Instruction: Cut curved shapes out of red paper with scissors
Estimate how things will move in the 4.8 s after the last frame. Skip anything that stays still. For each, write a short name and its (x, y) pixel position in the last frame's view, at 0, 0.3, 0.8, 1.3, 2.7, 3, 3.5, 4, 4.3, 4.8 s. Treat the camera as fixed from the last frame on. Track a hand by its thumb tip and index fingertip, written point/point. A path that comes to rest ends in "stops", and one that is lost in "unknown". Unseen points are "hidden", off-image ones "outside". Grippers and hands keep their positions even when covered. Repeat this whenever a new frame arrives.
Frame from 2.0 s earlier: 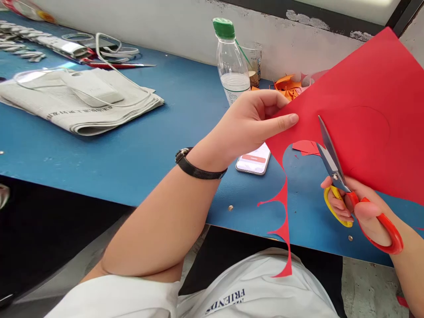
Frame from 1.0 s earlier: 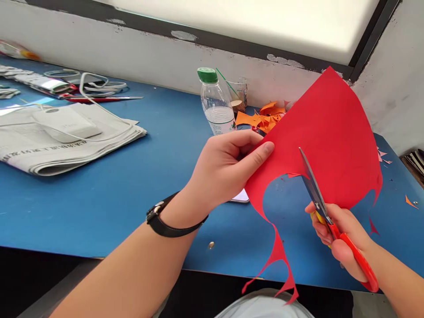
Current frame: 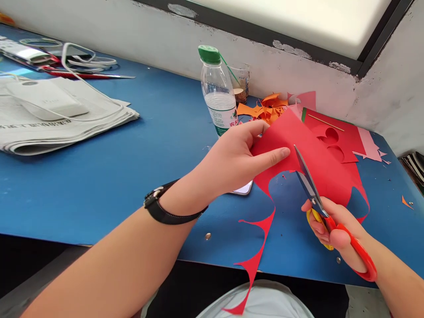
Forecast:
red paper sheet: (308, 157) (294, 160) (287, 146) (286, 153) (290, 161) (288, 161) (285, 157) (278, 158) (279, 157) (277, 155)
scissors with red and yellow handles: (321, 214) (322, 212) (323, 212) (320, 218) (319, 224) (321, 224) (322, 223) (321, 220) stops
left hand: (293, 153)/(276, 150) (291, 156)/(285, 144) (290, 157)/(285, 121) (287, 160)/(295, 145) (281, 184)/(298, 154) (282, 185)/(297, 153) (284, 182)/(297, 150) (285, 182)/(298, 147) stops
right hand: (326, 238)/(301, 213) (349, 232)/(303, 220) (351, 226)/(302, 220) (348, 239)/(301, 227) (345, 268)/(299, 234) (347, 264)/(299, 234) (344, 262)/(302, 231) (345, 255)/(303, 230) (348, 259)/(300, 231) (346, 256)/(301, 230)

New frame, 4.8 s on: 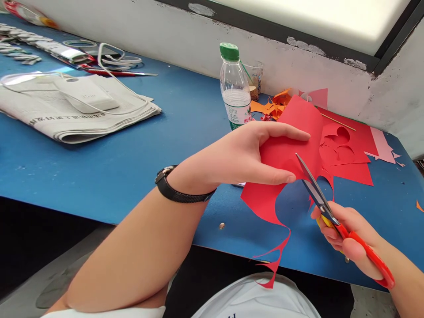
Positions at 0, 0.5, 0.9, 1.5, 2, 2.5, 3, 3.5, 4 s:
left hand: (297, 179)/(312, 142) (300, 178)/(312, 139) (303, 177)/(312, 139) (296, 168)/(311, 141) (297, 171)/(312, 144) (299, 171)/(311, 143) stops
right hand: (358, 254)/(309, 226) (355, 253)/(311, 226) (354, 251)/(310, 225) (348, 246)/(310, 223) (349, 259)/(309, 222) (349, 258)/(310, 221) (348, 248)/(309, 221) (342, 248)/(308, 223) (344, 250)/(308, 223)

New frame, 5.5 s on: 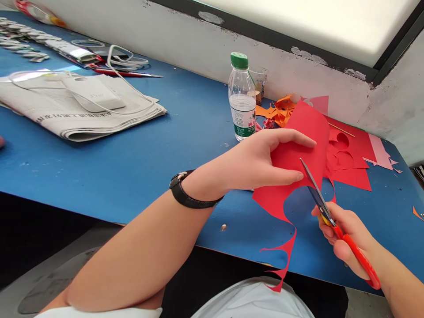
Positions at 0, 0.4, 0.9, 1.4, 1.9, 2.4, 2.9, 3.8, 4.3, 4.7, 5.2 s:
right hand: (340, 250)/(310, 221) (340, 251)/(310, 219) (332, 258)/(311, 227) (331, 254)/(312, 228) (328, 250)/(311, 226) (325, 245)/(311, 225) (323, 244)/(310, 221) (316, 243)/(311, 221) (315, 238)/(312, 222) (315, 238)/(312, 221) (330, 247)/(312, 226)

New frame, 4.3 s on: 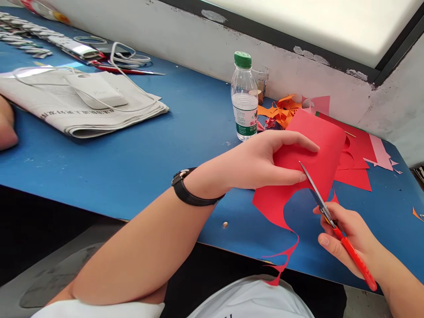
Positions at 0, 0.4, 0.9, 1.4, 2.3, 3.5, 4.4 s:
red paper sheet: (305, 161) (304, 161) (299, 160) (293, 161) stops
left hand: (301, 176)/(316, 155) (300, 175)/(316, 153) (301, 176)/(316, 153) (301, 178)/(319, 152) (302, 178)/(319, 151) (300, 177)/(319, 150) (304, 178)/(318, 145)
right hand: (315, 237)/(312, 221) (315, 237)/(312, 221) (330, 246)/(312, 225) (345, 248)/(309, 223) (343, 245)/(311, 222) (348, 251)/(311, 225) (343, 246)/(311, 224)

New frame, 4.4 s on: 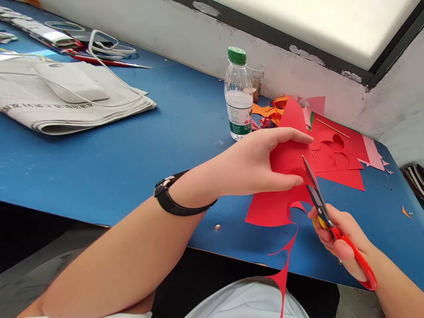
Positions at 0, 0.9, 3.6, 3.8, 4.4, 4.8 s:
red paper sheet: (288, 161) (287, 162) (291, 161) (290, 160) (294, 154) (294, 156)
left hand: (299, 179)/(314, 146) (302, 178)/(313, 145) (301, 173)/(313, 148) (301, 173)/(314, 150) stops

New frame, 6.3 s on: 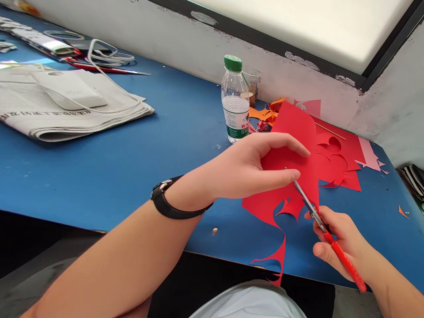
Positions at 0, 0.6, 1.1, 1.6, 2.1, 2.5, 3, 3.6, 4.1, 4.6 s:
red paper sheet: (287, 162) (287, 162) (288, 164) (290, 167) (292, 166) (292, 167) (296, 166) (325, 177) (305, 168) (284, 163)
left hand: (298, 176)/(308, 163) (298, 173)/(308, 162) (296, 173)/(306, 161) (297, 172)/(305, 161) (297, 172)/(305, 162) (296, 172)/(304, 162) (297, 173)/(304, 163) (299, 175)/(304, 163) (299, 156)/(299, 156) (298, 171)/(304, 148)
right hand: (310, 250)/(312, 238) (305, 243)/(311, 234) (303, 243)/(316, 237) (303, 241)/(311, 234) (302, 242)/(314, 237) (302, 240)/(312, 234) (301, 240)/(316, 237) (303, 233)/(302, 218) (320, 237)/(304, 220) (336, 248)/(302, 225)

